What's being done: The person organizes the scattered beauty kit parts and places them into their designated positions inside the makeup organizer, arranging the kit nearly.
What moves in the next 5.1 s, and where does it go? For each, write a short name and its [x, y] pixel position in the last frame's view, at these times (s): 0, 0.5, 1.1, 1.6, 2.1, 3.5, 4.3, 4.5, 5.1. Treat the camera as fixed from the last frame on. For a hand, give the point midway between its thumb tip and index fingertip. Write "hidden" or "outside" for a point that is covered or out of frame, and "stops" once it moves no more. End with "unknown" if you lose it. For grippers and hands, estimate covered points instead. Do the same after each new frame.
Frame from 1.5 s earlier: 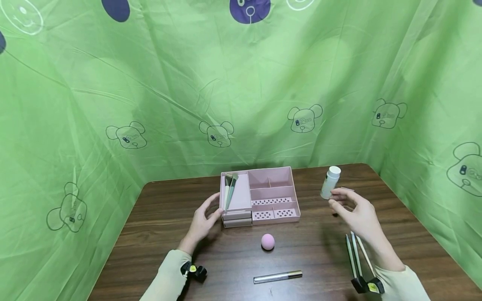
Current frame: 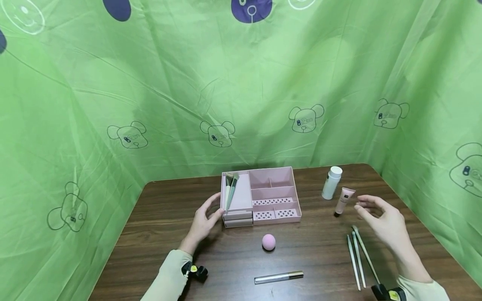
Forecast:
slim cream makeup brush: [368, 258] [368, 258] [368, 258] [368, 258] [368, 258] [369, 254] [349, 237] [345, 234] [321, 221]
right hand: [360, 204] [368, 211] [366, 227] [360, 234] [359, 238] [361, 237] [342, 222] [339, 219] [318, 206]

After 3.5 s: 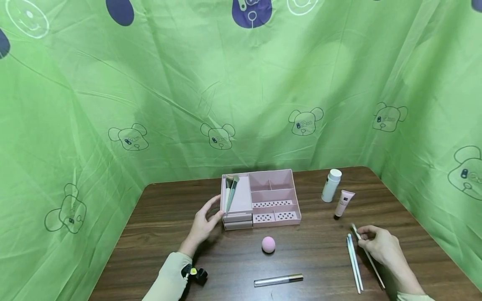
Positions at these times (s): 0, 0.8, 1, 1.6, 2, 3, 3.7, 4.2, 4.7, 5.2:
slim cream makeup brush: [368, 256] [349, 239] [344, 236] [321, 223] [312, 218] [289, 205] [275, 199] [267, 195] [261, 194] [256, 193]
right hand: [361, 239] [342, 224] [338, 221] [317, 208] [309, 203] [285, 191] [270, 185] [263, 182] [257, 180] [252, 179]

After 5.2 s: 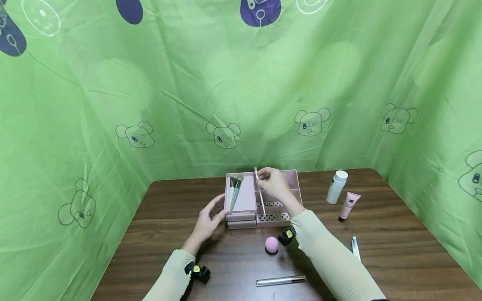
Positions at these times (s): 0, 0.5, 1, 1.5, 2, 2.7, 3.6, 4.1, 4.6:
slim cream makeup brush: [261, 192] [257, 190] [255, 190] [254, 189] [253, 190] [250, 194] stops
right hand: [257, 179] [254, 178] [253, 178] [253, 178] [252, 178] [252, 178] [264, 180] [278, 183] [292, 190]

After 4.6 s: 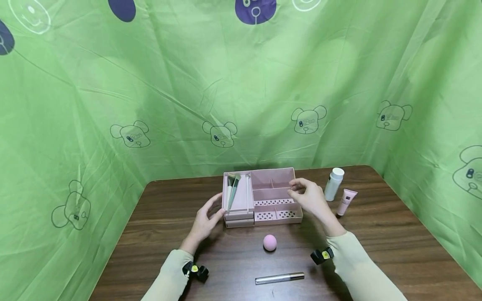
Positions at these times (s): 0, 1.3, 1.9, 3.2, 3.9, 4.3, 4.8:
slim pale blue makeup brush: [355, 254] [355, 254] [355, 254] [355, 254] [365, 266] stops
right hand: [289, 189] [333, 212] [344, 220] [354, 237] [355, 239] [355, 240] [354, 235]

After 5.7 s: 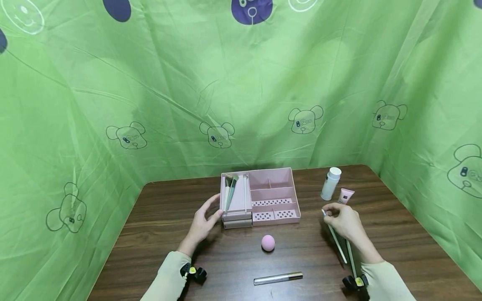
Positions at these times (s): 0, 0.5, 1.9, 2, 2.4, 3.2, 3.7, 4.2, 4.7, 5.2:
slim pale blue makeup brush: [334, 237] [311, 221] [276, 201] [274, 200] [264, 195] [249, 191] [245, 190] stops
right hand: [326, 215] [305, 201] [270, 182] [268, 181] [259, 177] [246, 173] [243, 173] stops

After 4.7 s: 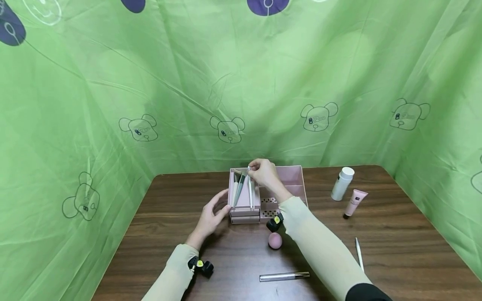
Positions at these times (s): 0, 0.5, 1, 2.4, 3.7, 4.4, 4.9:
right hand: [248, 171] [248, 170] [250, 171] [293, 181] [332, 205] [347, 219] [353, 226]

